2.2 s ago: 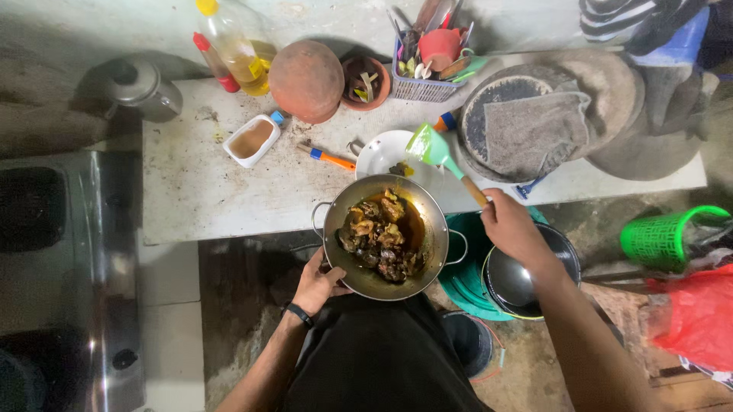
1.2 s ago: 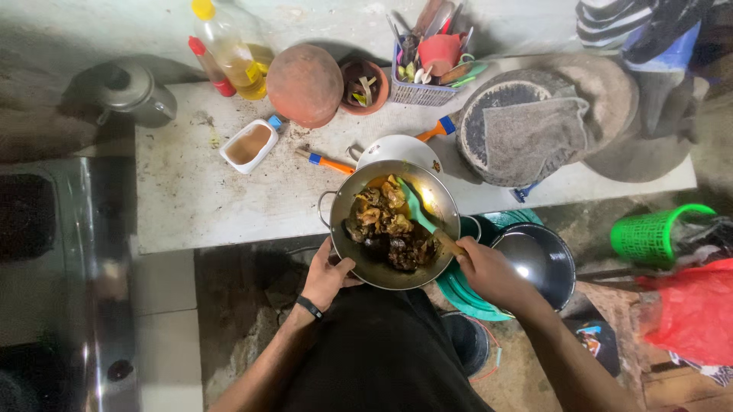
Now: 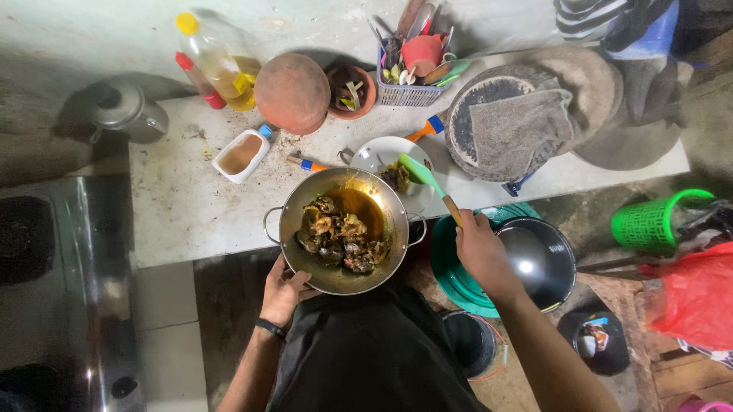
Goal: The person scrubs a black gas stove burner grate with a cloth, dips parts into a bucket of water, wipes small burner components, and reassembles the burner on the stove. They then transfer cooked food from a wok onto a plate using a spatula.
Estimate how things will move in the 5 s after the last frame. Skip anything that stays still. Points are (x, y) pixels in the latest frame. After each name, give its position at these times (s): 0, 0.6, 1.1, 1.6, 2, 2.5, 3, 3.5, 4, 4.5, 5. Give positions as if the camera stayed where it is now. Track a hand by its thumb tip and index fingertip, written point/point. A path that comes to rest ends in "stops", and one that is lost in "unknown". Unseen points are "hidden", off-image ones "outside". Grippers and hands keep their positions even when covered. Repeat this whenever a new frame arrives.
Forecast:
steel wok with two handles: (344, 231) (370, 219) (374, 216) (381, 216) (375, 216) (369, 218) (357, 225) (368, 222) (377, 222) (372, 223) (361, 232)
green spatula with wooden handle: (441, 191) (435, 219) (438, 183) (413, 211) (428, 211) (433, 200) (438, 186) (428, 177) (426, 215) (434, 217) (448, 188)
cooked meat pieces in sauce: (339, 235) (366, 224) (369, 219) (373, 219) (370, 217) (363, 223) (354, 226) (365, 223) (372, 224) (369, 225) (356, 233)
left hand: (305, 274)/(296, 246) (330, 258)/(323, 232) (334, 255)/(327, 229) (339, 256)/(331, 229) (334, 254)/(326, 226) (329, 258)/(323, 232) (319, 265)/(311, 240) (329, 260)/(322, 235) (335, 258)/(328, 231) (329, 260)/(323, 231) (320, 268)/(315, 244)
right hand: (458, 231)/(463, 216) (478, 256)/(474, 233) (478, 227)/(474, 203) (445, 227)/(441, 215) (469, 236)/(464, 222) (471, 227)/(467, 214) (465, 214)/(465, 204) (473, 213)/(462, 188) (464, 225)/(454, 220) (480, 232)/(469, 219) (489, 211)/(481, 199)

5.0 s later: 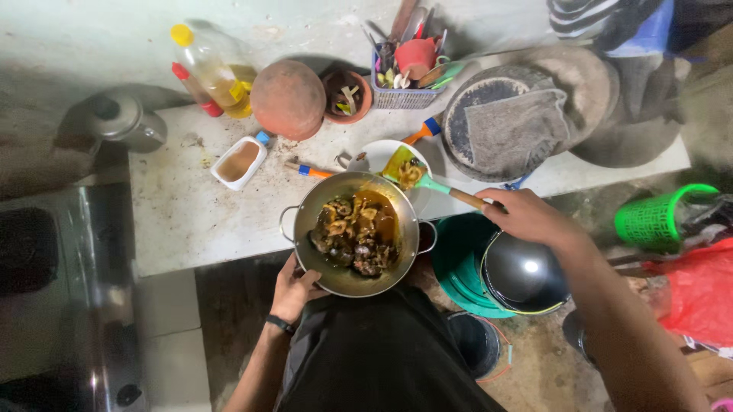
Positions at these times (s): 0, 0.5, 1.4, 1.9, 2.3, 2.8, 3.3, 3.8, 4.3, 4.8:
steel wok with two handles: (356, 233) (354, 233) (365, 227) (367, 227) (349, 231) (341, 239) (346, 242) (361, 235) (365, 233) (369, 232)
green spatula with wooden handle: (442, 188) (448, 176) (422, 204) (398, 226) (401, 222) (420, 195) (427, 185) (415, 189) (420, 214) (394, 227)
cooked meat pieces in sauce: (352, 235) (350, 234) (358, 230) (357, 229) (343, 234) (335, 240) (339, 243) (354, 237) stops
left hand: (316, 272)/(311, 247) (314, 274)/(306, 247) (322, 265)/(315, 237) (323, 268)/(315, 237) (308, 273)/(299, 244) (302, 281)/(295, 253) (305, 284)/(300, 257) (317, 274)/(310, 245) (320, 269)/(313, 238) (323, 269)/(313, 240)
right hand: (483, 209)/(475, 197) (478, 211)/(479, 196) (465, 225)/(448, 209) (435, 244)/(429, 228) (440, 242)/(434, 227) (461, 218)/(454, 205) (460, 224)/(459, 204) (458, 222)/(449, 198) (462, 231)/(440, 216) (433, 243)/(423, 229)

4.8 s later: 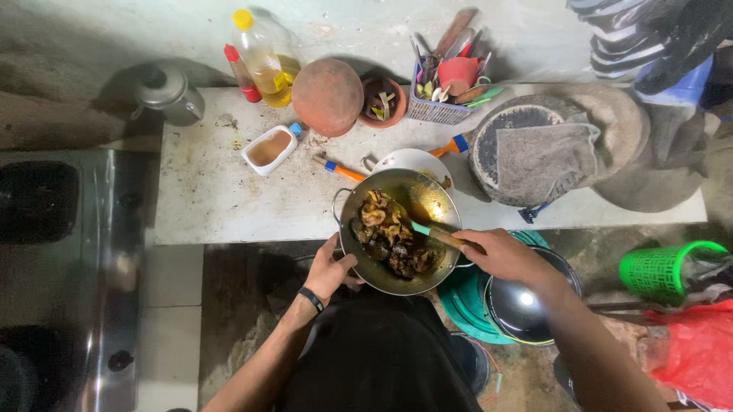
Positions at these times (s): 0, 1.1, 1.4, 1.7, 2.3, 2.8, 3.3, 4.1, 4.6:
steel wok with two handles: (401, 231) (387, 234) (389, 232) (393, 233) (402, 232) (389, 232) (376, 233) (391, 228) (410, 238)
green spatula with wooden handle: (426, 230) (476, 184) (473, 188) (450, 192) (433, 226) (434, 225) (465, 195) (462, 197) (424, 188)
cooked meat pieces in sauce: (389, 233) (384, 238) (384, 235) (386, 236) (395, 237) (385, 240) (374, 239) (388, 237) (407, 249)
left hand: (353, 259)/(345, 231) (341, 262)/(339, 236) (342, 258)/(341, 235) (344, 257)/(339, 229) (351, 257)/(346, 227) (340, 257)/(334, 229) (330, 260)/(325, 234) (344, 253)/(339, 228) (359, 255)/(358, 228)
right hand: (463, 250)/(454, 236) (503, 215)/(501, 198) (501, 228)/(500, 207) (490, 227)/(483, 201) (469, 238)/(456, 224) (476, 245)/(464, 230) (502, 221)/(496, 206) (506, 230)/(497, 204) (475, 183)/(436, 181)

